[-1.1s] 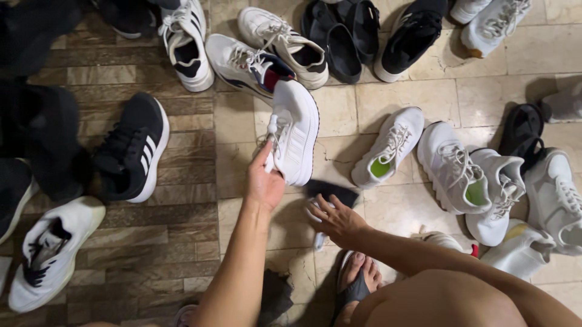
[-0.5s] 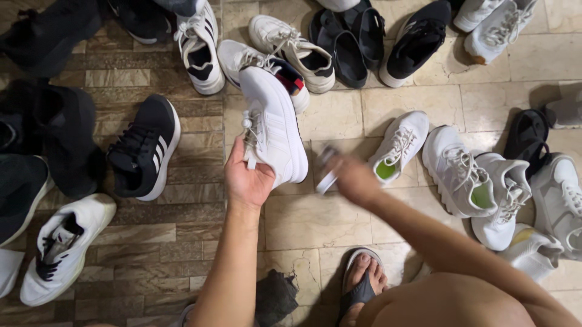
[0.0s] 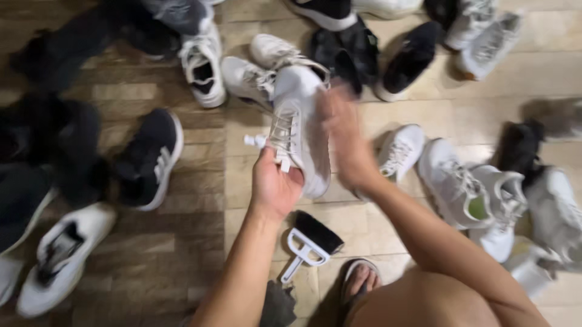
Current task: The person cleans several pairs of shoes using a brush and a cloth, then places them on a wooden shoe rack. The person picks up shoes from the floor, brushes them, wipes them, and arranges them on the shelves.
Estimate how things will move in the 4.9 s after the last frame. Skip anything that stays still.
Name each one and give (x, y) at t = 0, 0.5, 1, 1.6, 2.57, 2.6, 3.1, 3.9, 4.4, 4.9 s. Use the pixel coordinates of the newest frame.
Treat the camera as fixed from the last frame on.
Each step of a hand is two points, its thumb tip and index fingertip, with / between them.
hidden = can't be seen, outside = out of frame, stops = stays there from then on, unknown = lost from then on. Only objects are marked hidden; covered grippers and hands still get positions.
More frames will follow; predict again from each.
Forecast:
white three-stripe running sneaker: (298, 127) (254, 125) (265, 136) (278, 117) (316, 129) (316, 129) (316, 133) (322, 141) (314, 160) (249, 134)
white hand brush with black bristles: (309, 243) (303, 234) (334, 179) (361, 140) (331, 191) stops
left hand: (274, 135)/(293, 123) (293, 147)/(286, 140) (297, 158)/(293, 161) (309, 158)/(306, 153) (281, 139)/(295, 132) (283, 139)/(296, 132) (293, 142)/(303, 136) (305, 158)/(296, 137) (310, 166)/(303, 152) (239, 177)/(244, 168)
right hand: (338, 117)/(339, 85) (309, 248)/(284, 231) (338, 183)/(329, 173) (364, 147)/(358, 141) (328, 160)/(320, 126) (329, 160)/(321, 126) (333, 144)/(323, 129) (342, 130)/(325, 135) (326, 139)/(307, 154) (392, 167)/(415, 144)

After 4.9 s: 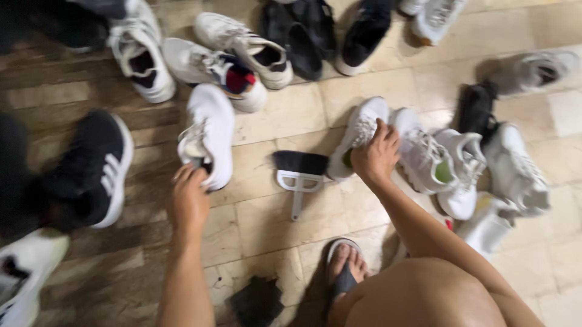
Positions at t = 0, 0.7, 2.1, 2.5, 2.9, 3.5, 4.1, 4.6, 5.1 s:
white three-stripe running sneaker: (207, 136) (191, 141) stops
white three-stripe running sneaker: (462, 174) (462, 174) (242, 178) (259, 174) (261, 179) (261, 179) (261, 135) (267, 124) (264, 114)
white hand brush with black bristles: (299, 177) (299, 177) (283, 168) (283, 168) (298, 182) stops
white sneaker with lime green insole: (360, 136) (342, 107) stops
left hand: (202, 183)/(206, 174) (259, 154)/(260, 135) (253, 191)/(249, 190) (251, 186)/(250, 186) (260, 189)/(257, 189) (257, 190)/(246, 192) (253, 174)/(231, 162) (265, 157)/(255, 144) (264, 146)/(244, 143)
right hand: (358, 148)/(377, 121) (404, 121)/(418, 106) (291, 183)/(277, 175) (288, 175)/(272, 163) (282, 180)/(264, 156) (271, 190)/(263, 161) (300, 114)/(306, 98) (316, 106)/(320, 95) (319, 109)/(323, 99)

